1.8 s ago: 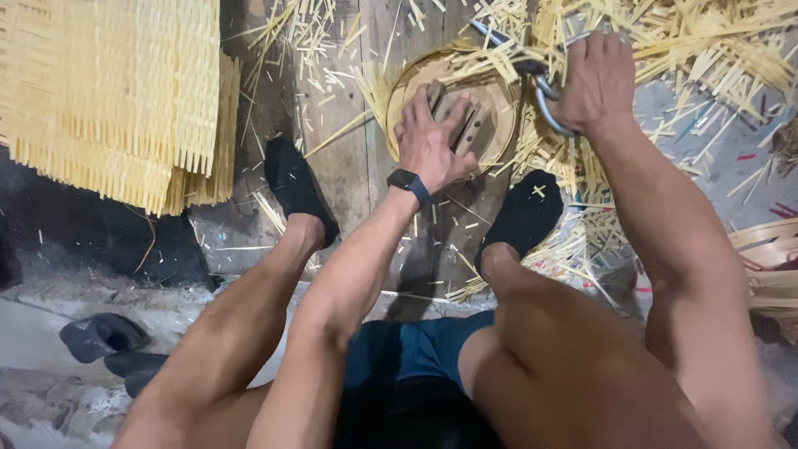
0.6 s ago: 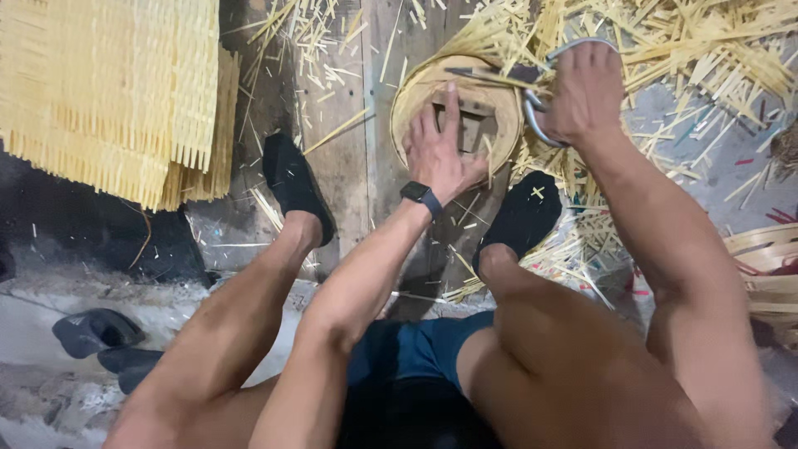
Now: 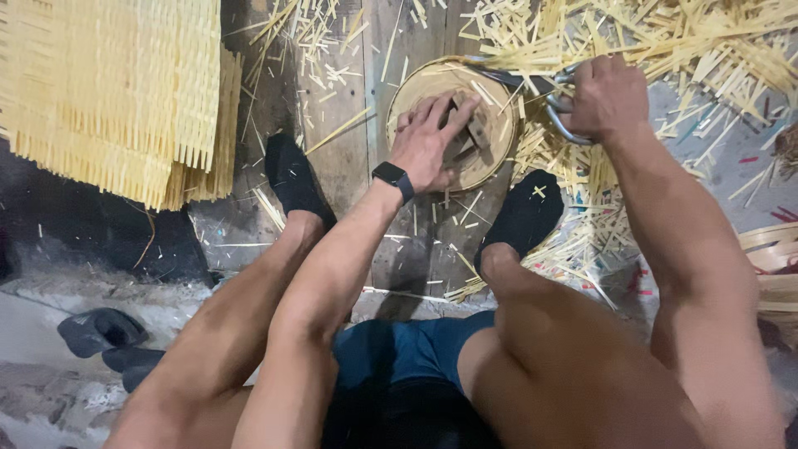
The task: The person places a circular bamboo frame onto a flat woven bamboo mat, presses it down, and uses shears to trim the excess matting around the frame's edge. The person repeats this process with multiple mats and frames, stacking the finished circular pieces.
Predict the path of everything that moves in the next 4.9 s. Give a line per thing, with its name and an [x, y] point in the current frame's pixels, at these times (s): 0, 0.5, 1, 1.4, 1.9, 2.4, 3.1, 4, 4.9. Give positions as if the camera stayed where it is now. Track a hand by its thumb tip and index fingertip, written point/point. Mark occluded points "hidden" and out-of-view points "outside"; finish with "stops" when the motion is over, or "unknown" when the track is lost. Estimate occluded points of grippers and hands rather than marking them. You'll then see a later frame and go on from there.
large metal shears: [526, 80] [512, 86] [655, 53] [669, 51] stops
round wooden mold with handle: [451, 126] [450, 131] [454, 134] [460, 149] [463, 140] [472, 115] [494, 110] [500, 132] [512, 111]
round woven bamboo tray: [451, 125] [450, 129] [454, 132] [461, 143] [464, 136] [473, 117] [470, 111] [432, 116] outside
left hand: [447, 176]/[477, 96] [431, 165]/[486, 118] [447, 87]/[439, 53] [477, 84]/[470, 79] [412, 119]/[406, 114] [418, 144]/[421, 136] [445, 146]/[437, 119] [391, 74]/[401, 61] [461, 95]/[471, 104]
right hand: [551, 98]/[589, 76] [539, 96]/[577, 79] [626, 95]/[697, 62] [511, 131]/[519, 133] [517, 148]/[519, 147] [518, 148]/[513, 152] [513, 135]/[515, 107] [541, 138]/[517, 111] [562, 127]/[531, 99]

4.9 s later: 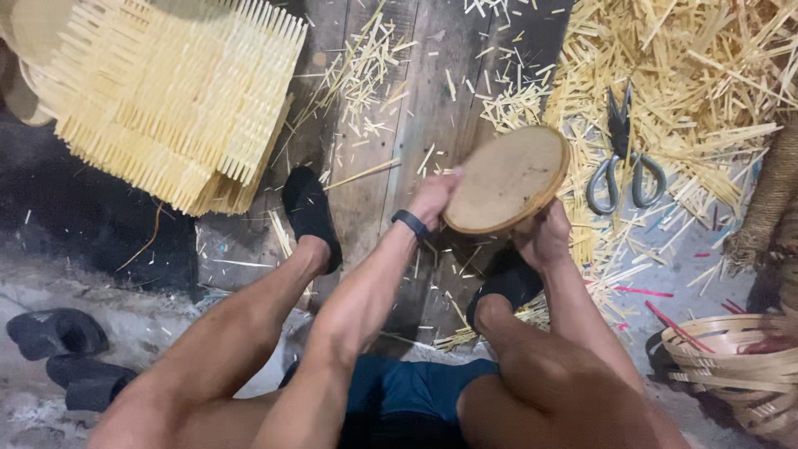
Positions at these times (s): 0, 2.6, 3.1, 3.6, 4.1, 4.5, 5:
thin bamboo hoop: hidden hidden [693, 216] [567, 195] [548, 164] [568, 144] [491, 173]
thin bamboo hoop: hidden hidden [719, 225] [698, 219] stops
left hand: [460, 165]/[464, 175] [259, 142]/[228, 119] [329, 136]/[301, 108] [505, 120]/[523, 121] [488, 215]/[494, 209] [539, 187]/[529, 121] [396, 135]/[420, 150]
right hand: [549, 195]/[523, 173] outside [658, 262]/[662, 261] [578, 309]/[583, 270] [684, 98]/[626, 127] [589, 125]/[574, 106] [596, 127]/[552, 137]

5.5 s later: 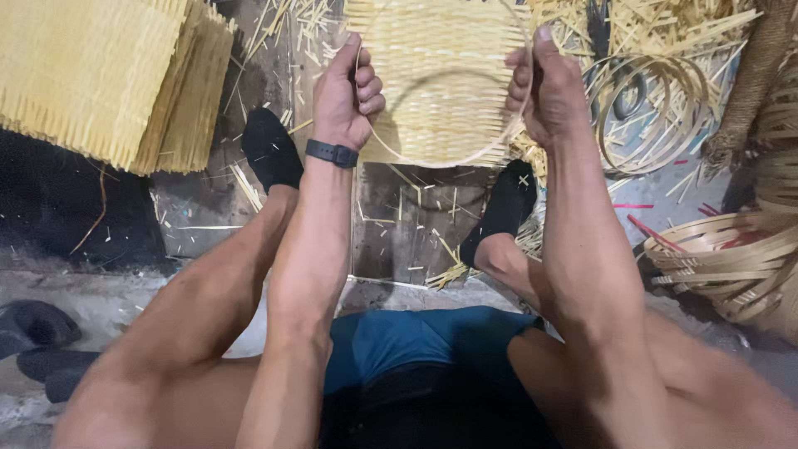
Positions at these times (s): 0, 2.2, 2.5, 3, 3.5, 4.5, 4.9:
woven bamboo mat: [436, 80] [459, 82] [455, 79] [462, 95] [449, 94] [457, 96] [457, 96]
thin bamboo hoop: [443, 81] [457, 81] [454, 73] [465, 88] [450, 90] [457, 96] [457, 96]
thin bamboo hoop: [661, 112] [661, 112] [661, 112] [661, 112] [661, 112] [661, 112] [674, 136]
right hand: [539, 36]/[521, 64] [403, 167]/[410, 117] [403, 151]/[408, 114] [484, 24]/[485, 50] [490, 42]/[487, 82] [469, 2]/outside [606, 176]/[615, 160]

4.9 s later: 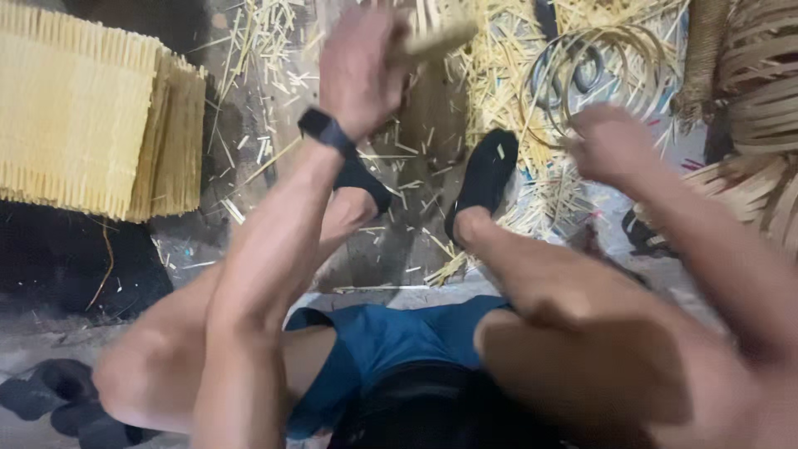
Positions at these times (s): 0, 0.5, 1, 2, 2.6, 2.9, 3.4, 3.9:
large metal shears: [556, 45] [556, 45] [556, 45] [537, 84] [509, 64] [469, 89] [484, 97] [481, 77]
round wooden mold with handle: [424, 50] [384, 96] [383, 93] [399, 87] [408, 104] [408, 99] [410, 104] [411, 107]
woven bamboo mat: [393, 85] [393, 85] [383, 78] [400, 63] [408, 88] [406, 83] [412, 84] [414, 88]
thin bamboo hoop: [393, 85] [393, 85] [383, 79] [400, 65] [407, 85] [405, 80] [411, 84] [414, 86]
thin bamboo hoop: [617, 85] [673, 103] [646, 47] stops
left hand: [399, 60]/[393, 35] [399, 126]/[353, 87] [280, 130]/[265, 123] [427, 119]/[400, 62] [416, 130]/[404, 67] [417, 138]/[408, 71] [429, 134]/[398, 69] [421, 146]/[418, 73]
right hand: [563, 136]/[569, 120] [525, 152]/[533, 151] [359, 117]/[383, 47] [533, 125]/[546, 109] [481, 99]/[487, 114] [460, 122]/[476, 136] [497, 117]/[515, 114] [488, 97]/[513, 81]

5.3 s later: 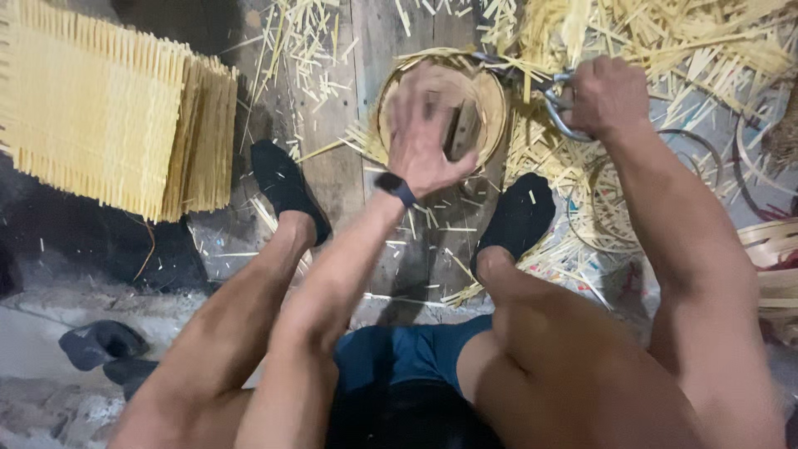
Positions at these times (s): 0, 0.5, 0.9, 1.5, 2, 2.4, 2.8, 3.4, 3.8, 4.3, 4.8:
large metal shears: [530, 75] [527, 79] [517, 77] [518, 80] [525, 83] [515, 83] [582, 56] [638, 55] stops
round wooden mold with handle: [444, 117] [447, 123] [451, 125] [442, 125] [444, 127] [440, 128] [446, 129] [459, 140] [460, 136] [464, 130] [460, 127]
woven bamboo mat: [441, 117] [444, 120] [449, 123] [443, 122] [445, 127] [441, 127] [446, 129] [457, 139] [458, 137] [463, 131] [459, 126]
thin bamboo hoop: [443, 117] [445, 120] [449, 123] [443, 124] [445, 127] [441, 127] [446, 129] [457, 139] [458, 137] [463, 131] [459, 126]
left hand: [462, 156]/[447, 82] [456, 166]/[452, 81] [445, 173]/[474, 95] [456, 159]/[441, 81] [432, 152]/[469, 93] [471, 166]/[462, 96] [475, 155]/[476, 103] [466, 72]/[459, 66] [407, 110]/[404, 110] [403, 130]/[411, 129] [427, 166]/[429, 162]
right hand: [562, 94]/[591, 87] [547, 96]/[582, 80] [544, 92]/[577, 69] [542, 91]/[574, 85] [550, 94]/[582, 83] [547, 97]/[576, 77] [578, 69]/[594, 60] [509, 117]/[515, 118] [514, 144]/[514, 143] [519, 152]/[514, 153] [504, 156]/[505, 158]

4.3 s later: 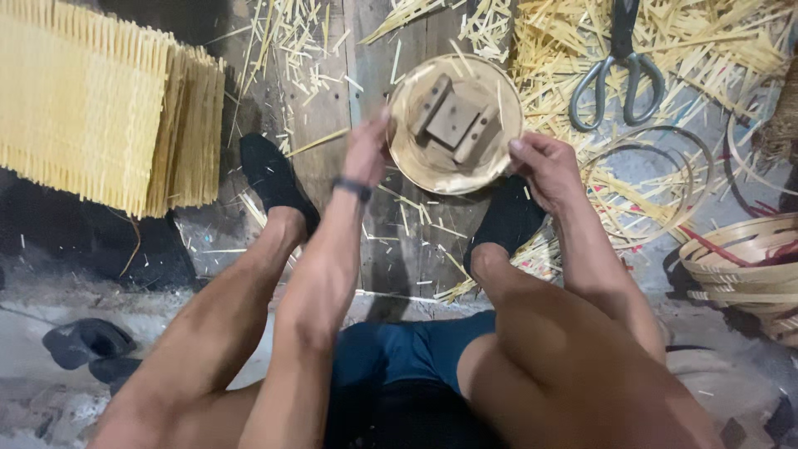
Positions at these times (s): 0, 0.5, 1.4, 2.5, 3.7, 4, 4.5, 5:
round wooden mold with handle: [454, 123] [450, 121] [487, 110] [463, 109] hidden hidden hidden hidden
woven bamboo mat: [454, 125] [450, 120] [482, 94] outside hidden hidden hidden hidden
woven bamboo mat: [77, 105] [77, 105] [77, 105] [77, 105] [430, 91] [439, 91] [426, 86] [426, 86]
thin bamboo hoop: [454, 125] [450, 120] [482, 94] outside hidden hidden hidden hidden
thin bamboo hoop: [651, 185] [651, 185] [651, 185] [651, 185] [651, 185] [651, 185] [651, 185] [674, 180]
left hand: [392, 123]/[401, 122] [417, 161]/[419, 156] [443, 121]/[440, 89] [408, 88]/[411, 82] [420, 156]/[406, 125] [369, 108]/[361, 100] [322, 103]/[296, 84] [329, 73]/[296, 39]
right hand: [509, 147]/[505, 148] [495, 151]/[495, 153] [494, 133]/[471, 118] [530, 109]/[494, 103] [511, 101]/[517, 88] [507, 106]/[514, 94] [652, 139]/[669, 125] [714, 151]/[745, 129]

